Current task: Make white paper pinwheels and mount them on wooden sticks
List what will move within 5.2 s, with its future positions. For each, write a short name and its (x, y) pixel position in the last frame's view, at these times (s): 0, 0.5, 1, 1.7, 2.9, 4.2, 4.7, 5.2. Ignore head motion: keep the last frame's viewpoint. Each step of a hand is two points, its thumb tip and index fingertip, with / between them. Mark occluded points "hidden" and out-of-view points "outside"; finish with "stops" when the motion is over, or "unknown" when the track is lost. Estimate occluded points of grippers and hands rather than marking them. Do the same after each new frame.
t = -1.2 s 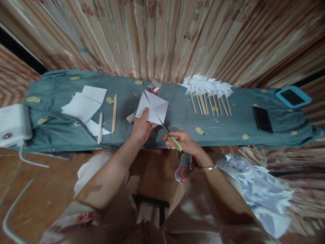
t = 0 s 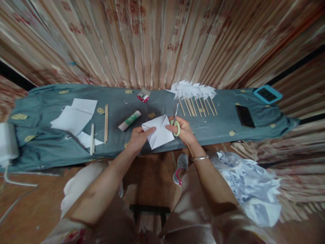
white paper square with diagonal slits: (158, 131) (158, 131) (158, 133) (164, 122) (160, 116) (148, 112) stops
green-handled scissors: (175, 120) (174, 122) (172, 123) (182, 120) (179, 119) (160, 140) stops
left hand: (158, 128)/(155, 128) (157, 127)/(154, 127) (154, 124)/(148, 126) (136, 116)/(147, 123) (166, 122)/(162, 120) (153, 118)/(149, 116) stops
right hand: (164, 127)/(168, 122) (163, 132)/(166, 124) (163, 135)/(166, 126) (171, 122)/(174, 120) (168, 118)/(171, 118) (153, 148)/(153, 145) (154, 145)/(153, 147) (154, 144)/(152, 147)

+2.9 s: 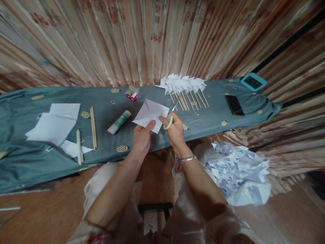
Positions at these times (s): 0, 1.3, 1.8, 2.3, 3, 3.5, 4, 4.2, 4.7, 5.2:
white paper square with diagonal slits: (151, 115) (138, 112) (138, 112) (137, 112) (137, 112) (136, 111) (139, 113) (140, 113) stops
green-handled scissors: (171, 115) (153, 140) (153, 140) (152, 139) (153, 139) (153, 139) (153, 138) stops
left hand: (158, 121)/(154, 119) (143, 118)/(139, 116) (144, 119)/(140, 117) (144, 119)/(139, 118) (145, 119)/(140, 117) (144, 119)/(139, 117) (146, 121)/(141, 119) (146, 122)/(142, 118) (148, 123)/(143, 119) (149, 123)/(143, 121)
right hand: (159, 116)/(163, 115) (147, 149)/(147, 146) (147, 146)/(147, 148) (147, 146)/(146, 147) (146, 146)/(147, 147) (145, 147)/(148, 146) stops

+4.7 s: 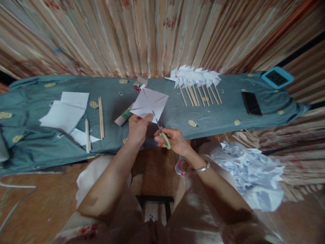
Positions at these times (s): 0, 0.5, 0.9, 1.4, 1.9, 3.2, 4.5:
white paper square with diagonal slits: (150, 105) (150, 105) (151, 105) (151, 107) (151, 107) (152, 110) (157, 121)
green-handled scissors: (160, 131) (161, 130) (161, 129) (161, 129) (161, 129) (179, 119) (188, 115)
left hand: (155, 116)/(150, 112) (156, 116)/(150, 114) (156, 116)/(151, 112) (157, 116)/(150, 116) (156, 116)/(151, 113) (156, 116)/(150, 113) (159, 126)/(154, 123)
right hand: (153, 140)/(156, 138) (153, 140)/(156, 138) (154, 139)/(156, 137) (154, 137)/(156, 138) (152, 139)/(156, 138) (177, 126)/(183, 120) (187, 119)/(193, 114)

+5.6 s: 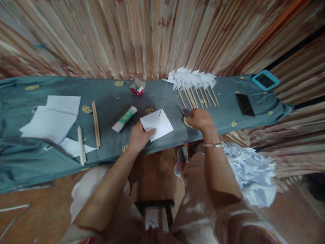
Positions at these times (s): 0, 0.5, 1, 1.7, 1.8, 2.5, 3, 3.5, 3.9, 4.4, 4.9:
green and white glue stick: (125, 119) (125, 119) (125, 119) (125, 119) (125, 119) (125, 119) (125, 119) (125, 119) (125, 120) (128, 119) (146, 122)
white glue stick cap: (134, 110) (134, 110) (134, 110) (134, 110) (134, 110) (134, 110) (134, 110) (134, 110) (134, 111) (136, 110) (156, 111)
left hand: (155, 130)/(152, 122) (155, 128)/(149, 115) (147, 126)/(144, 113) (153, 136)/(155, 131) (152, 136)/(155, 132) (151, 140)/(153, 138) (149, 143)/(151, 141) (134, 134)/(134, 128) (126, 129)/(118, 117) (124, 124)/(122, 121) (145, 128)/(148, 129)
right hand: (186, 121)/(192, 117) (173, 111)/(172, 108) (158, 122)/(157, 112) (153, 122)/(156, 110) (153, 122)/(155, 110) (153, 122)/(156, 110) (153, 123)/(156, 111) (153, 122)/(157, 110) (155, 120)/(159, 109) (155, 119)/(157, 108) (148, 122)/(146, 121)

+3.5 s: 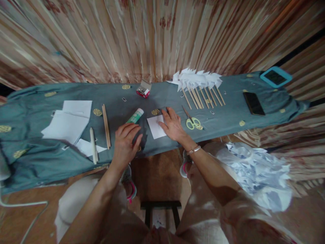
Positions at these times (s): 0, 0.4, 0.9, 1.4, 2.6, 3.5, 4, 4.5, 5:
green and white glue stick: (134, 119) (133, 122) (135, 120) (153, 123) (176, 113) (173, 114) (171, 115) stops
white glue stick cap: (141, 112) (141, 112) (143, 112) (162, 111) hidden (134, 122) stops
left hand: (141, 135)/(142, 129) (134, 130)/(126, 118) (132, 126)/(130, 122) (153, 128)/(155, 130) (143, 128)/(145, 118) (166, 141)/(166, 132) stops
right hand: (159, 123)/(162, 111) (161, 120)/(164, 109) (161, 120)/(163, 109) (155, 123)/(153, 122) (172, 113)/(169, 113) (164, 121)/(167, 120) (163, 122)/(166, 120) stops

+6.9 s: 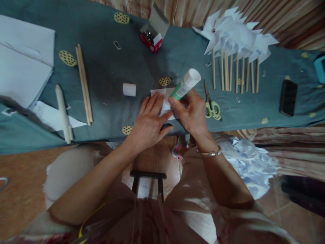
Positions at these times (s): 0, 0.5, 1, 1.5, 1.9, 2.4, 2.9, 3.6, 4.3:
green and white glue stick: (183, 86) (181, 87) (180, 91) (183, 92) (186, 93) (188, 92) (190, 89) (188, 86) (182, 85)
right hand: (169, 98)/(174, 97) (166, 100)/(172, 100) (167, 102)/(172, 102) (169, 105)/(174, 102) (172, 105)/(176, 103) (173, 104)/(178, 102) (174, 102)/(179, 101) (172, 99)/(178, 99) (168, 98)/(172, 98)

